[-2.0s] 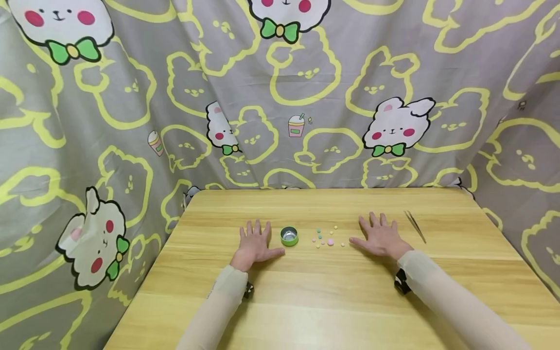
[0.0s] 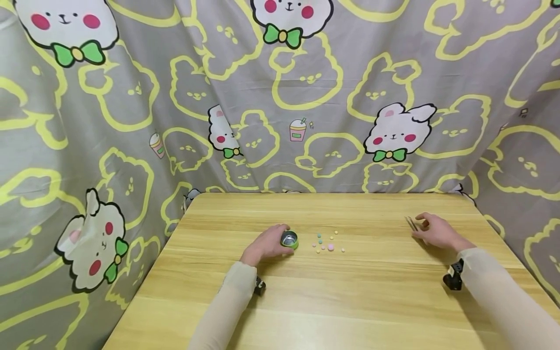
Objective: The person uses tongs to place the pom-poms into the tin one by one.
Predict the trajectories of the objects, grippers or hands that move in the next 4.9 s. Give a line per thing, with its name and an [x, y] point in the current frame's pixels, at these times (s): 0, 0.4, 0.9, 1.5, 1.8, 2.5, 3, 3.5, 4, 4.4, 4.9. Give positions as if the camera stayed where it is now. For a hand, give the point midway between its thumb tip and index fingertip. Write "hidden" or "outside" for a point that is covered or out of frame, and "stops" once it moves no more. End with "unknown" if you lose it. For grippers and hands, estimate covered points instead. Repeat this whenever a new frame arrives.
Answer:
metal tweezers: [416, 229] [417, 231] [417, 232] [415, 231] [413, 232] [403, 229] [392, 230] [375, 236] [368, 241] [361, 245] [358, 245]
right hand: [416, 228] [418, 229] [417, 230] [413, 230] [412, 232] [403, 231] [394, 235] [379, 238] [369, 245] [364, 248] [361, 248]

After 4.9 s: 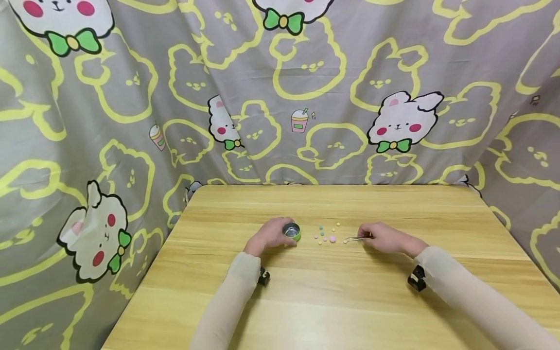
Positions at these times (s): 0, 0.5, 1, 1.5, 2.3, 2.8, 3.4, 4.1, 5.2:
metal tweezers: [361, 238] [360, 238] [360, 238] [359, 238] [354, 229] [343, 221] [327, 222] [313, 222] [307, 223]
small pale yellow pom-pom: [346, 242] [346, 242] [346, 242] [345, 239] [338, 230] [328, 224] [312, 224] [298, 225] hidden

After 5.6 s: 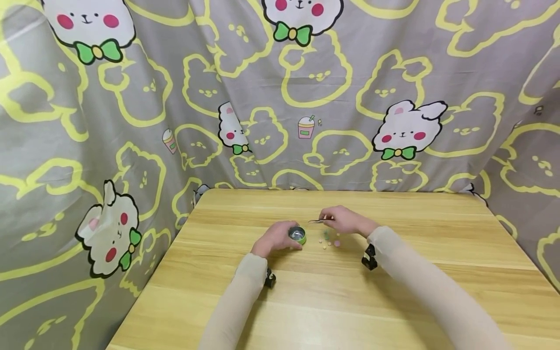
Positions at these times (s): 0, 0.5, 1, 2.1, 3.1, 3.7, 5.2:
metal tweezers: [323, 220] [348, 216] [357, 222] [356, 226] [356, 227] [354, 225] [321, 222]
small yellow pom-pom: [342, 229] [342, 229] [342, 229] [342, 229] [342, 229] [340, 226] [307, 226]
right hand: [323, 224] [347, 220] [358, 225] [357, 229] [357, 229] [356, 228] [321, 225]

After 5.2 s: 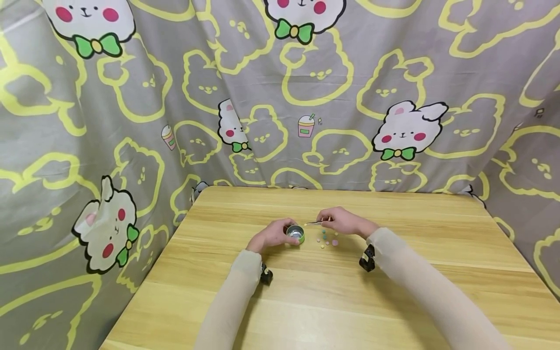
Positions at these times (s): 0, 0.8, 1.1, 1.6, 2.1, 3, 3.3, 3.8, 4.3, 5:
metal tweezers: [319, 222] [312, 227] [310, 227] [309, 226] [323, 220] [351, 226] stops
small yellow pom-pom: [305, 225] [298, 231] [296, 232] hidden hidden hidden hidden hidden hidden hidden
right hand: [320, 225] [313, 231] [311, 231] [310, 231] [322, 223] [352, 230] [352, 232] stops

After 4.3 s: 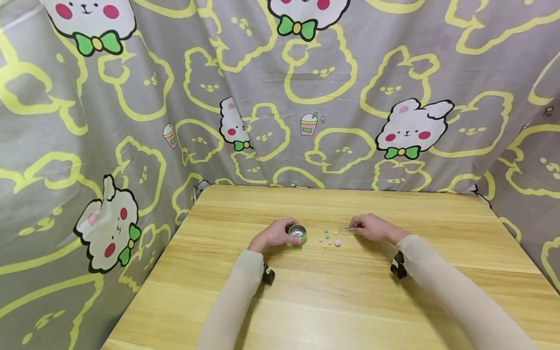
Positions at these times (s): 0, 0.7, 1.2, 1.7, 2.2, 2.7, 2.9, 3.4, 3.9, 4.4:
metal tweezers: [352, 228] [351, 229] [351, 230] [352, 229] [346, 226] [335, 223] [329, 223] [318, 225] [313, 227] [312, 228]
small golden yellow pom-pom: [336, 232] [336, 232] [336, 232] [338, 232] [332, 228] [320, 225] [315, 225] [304, 228] [298, 231] hidden
right hand: [353, 232] [351, 232] [350, 233] [352, 232] [347, 229] [335, 225] [329, 225] [319, 227] [315, 230] [313, 230]

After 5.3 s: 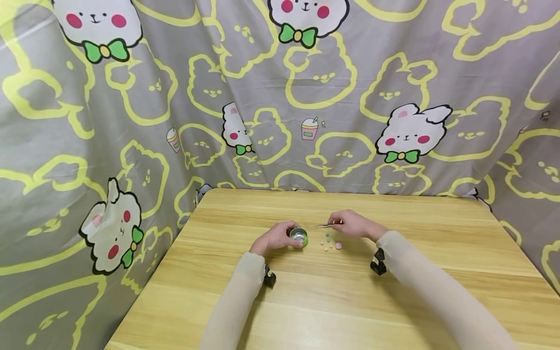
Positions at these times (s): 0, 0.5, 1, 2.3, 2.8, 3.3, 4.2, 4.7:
metal tweezers: [332, 225] [343, 229] [345, 233] [353, 238] [354, 239] [354, 236] [344, 228] [337, 226]
large pink pom-pom: [339, 246] [339, 246] [339, 246] [339, 246] [339, 245] [339, 241] [329, 233] [324, 229]
right hand: [331, 228] [343, 232] [345, 237] [355, 242] [354, 243] [355, 240] [344, 231] [339, 228]

